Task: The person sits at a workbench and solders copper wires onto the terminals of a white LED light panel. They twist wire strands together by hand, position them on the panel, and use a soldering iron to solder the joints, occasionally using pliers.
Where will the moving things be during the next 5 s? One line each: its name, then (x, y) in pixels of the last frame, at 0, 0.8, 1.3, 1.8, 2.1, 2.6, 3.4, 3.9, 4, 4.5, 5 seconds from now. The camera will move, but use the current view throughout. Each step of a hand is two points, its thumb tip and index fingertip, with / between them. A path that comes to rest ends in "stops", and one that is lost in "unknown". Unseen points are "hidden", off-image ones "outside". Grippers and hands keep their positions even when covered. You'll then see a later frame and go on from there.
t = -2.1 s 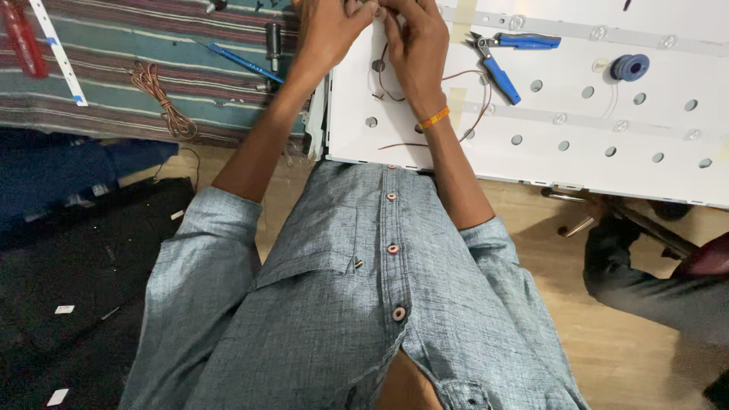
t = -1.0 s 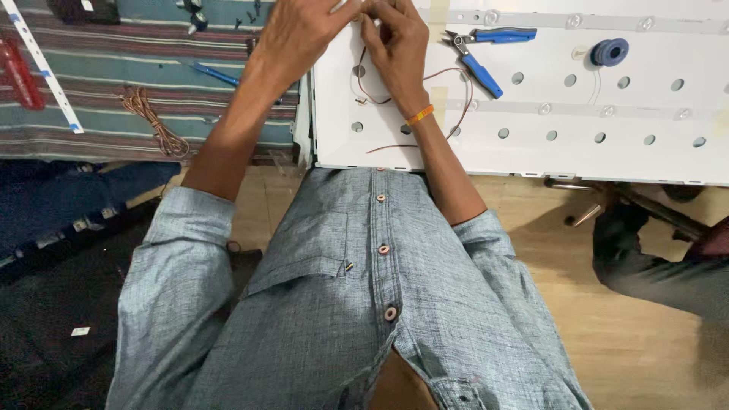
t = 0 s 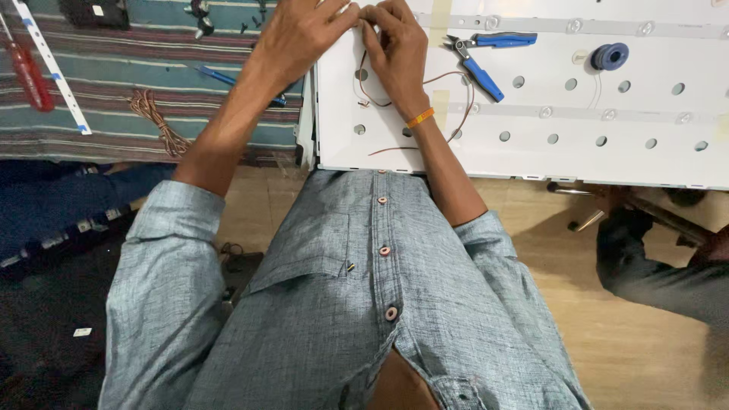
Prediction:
blue solder spool: (609, 56) (609, 56) (609, 56) (609, 56) (609, 56) (609, 56) (609, 56) (609, 56) (609, 56) (609, 56) (542, 15)
left hand: (337, 22)/(344, 10) (345, 9)/outside (348, 22)/(341, 21) (341, 27)/(350, 11) (345, 19)/(347, 11) outside (370, 22)/(369, 11) (369, 23)/(367, 10) (372, 16)/(367, 11) (366, 19)/(369, 14) (369, 14)/(367, 9)
right hand: (364, 24)/(364, 15) (364, 23)/(364, 15) (360, 25)/(359, 18) (363, 23)/(363, 13) (361, 23)/(361, 16) (363, 22)/(362, 14) (381, 19)/(381, 0) (378, 11)/(381, 13) (379, 10)/(382, 12) (597, 57)/(634, 12) (529, 17)/outside

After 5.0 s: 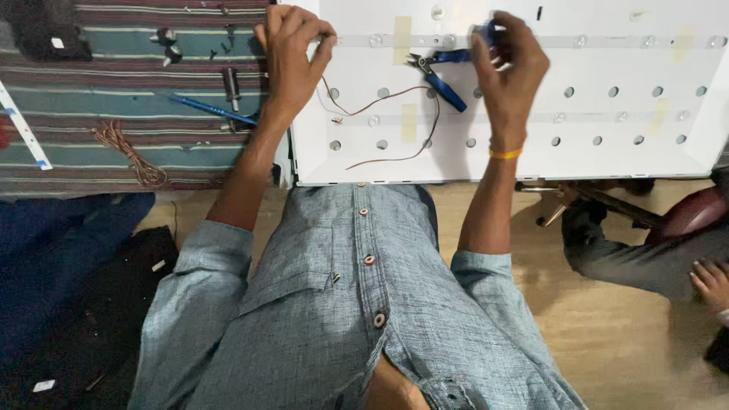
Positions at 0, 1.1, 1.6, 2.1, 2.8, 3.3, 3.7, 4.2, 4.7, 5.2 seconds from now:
blue solder spool: (489, 34) hidden hidden outside hidden hidden hidden hidden outside (379, 1)

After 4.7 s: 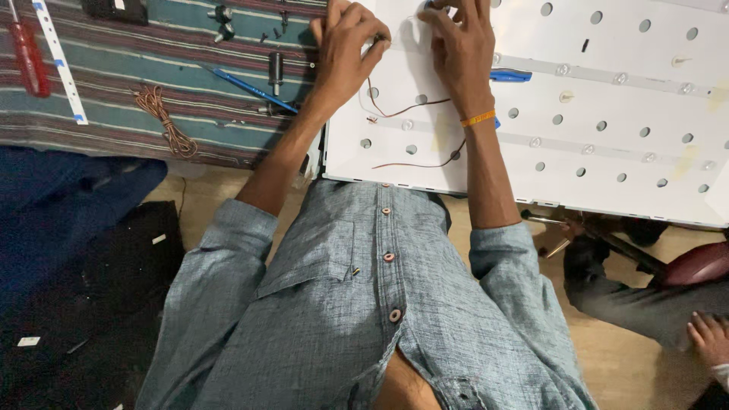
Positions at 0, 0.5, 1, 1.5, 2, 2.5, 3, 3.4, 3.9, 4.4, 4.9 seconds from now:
grey corded soldering iron: hidden hidden hidden hidden (474, 17) (442, 3) (446, 13) (430, 88) (420, 93) stops
thin red and black wire: (426, 104) (425, 104) (428, 105) (431, 102) (424, 103) (421, 104) (421, 105) (416, 107) (410, 110) stops
right hand: (441, 26)/(424, 12) (572, 56)/(575, 46) unknown

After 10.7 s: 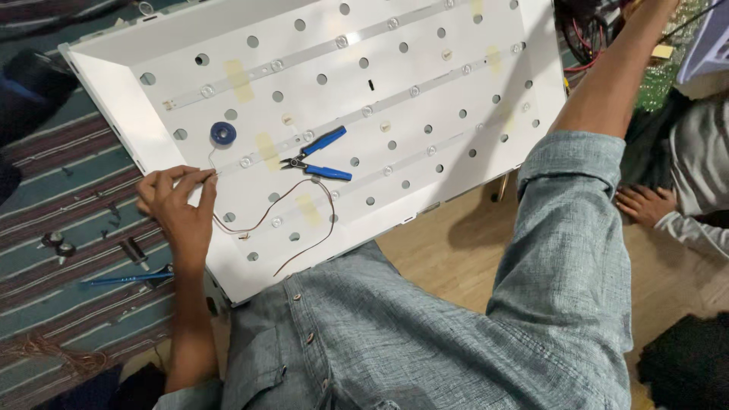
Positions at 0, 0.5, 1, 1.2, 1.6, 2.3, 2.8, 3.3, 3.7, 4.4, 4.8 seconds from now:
blue-handled cutting pliers: (313, 158) (313, 158) (313, 158) (313, 158) (313, 159) (257, 194) stops
thin red and black wire: (281, 196) (277, 201) (262, 218) (257, 223) (257, 226) (244, 239) (239, 240) (237, 242) (238, 240) (237, 241) (230, 251)

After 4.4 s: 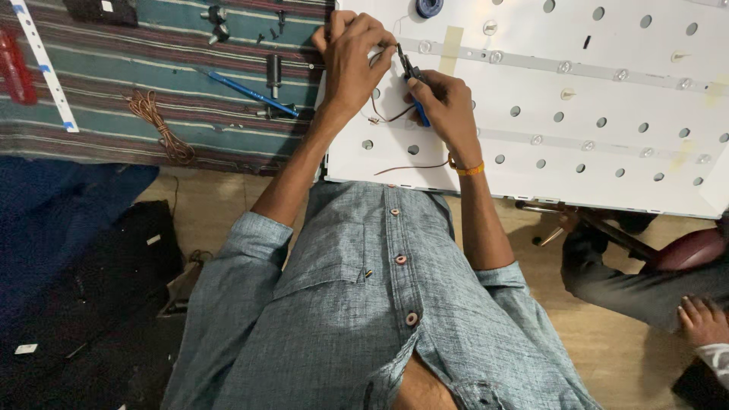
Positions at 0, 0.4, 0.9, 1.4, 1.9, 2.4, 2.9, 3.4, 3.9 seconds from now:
blue-handled cutting pliers: (416, 85) (418, 88) (410, 90) (451, 85) (426, 87) (422, 81) (419, 77) stops
thin red and black wire: (411, 107) (406, 111) (393, 120) (413, 109) stops
left hand: (395, 48)/(393, 46) (397, 45)/(390, 45) (387, 42)/(391, 41) (225, 7)/(215, 3) (389, 52)/(388, 32) (390, 45)/(385, 42) (391, 43)/(386, 43) stops
right hand: (413, 81)/(408, 88) (405, 89)/(411, 73) (400, 95)/(409, 74) (440, 89)/(453, 67) (415, 96)/(433, 69) (410, 85)/(423, 69) (416, 78)/(414, 75) stops

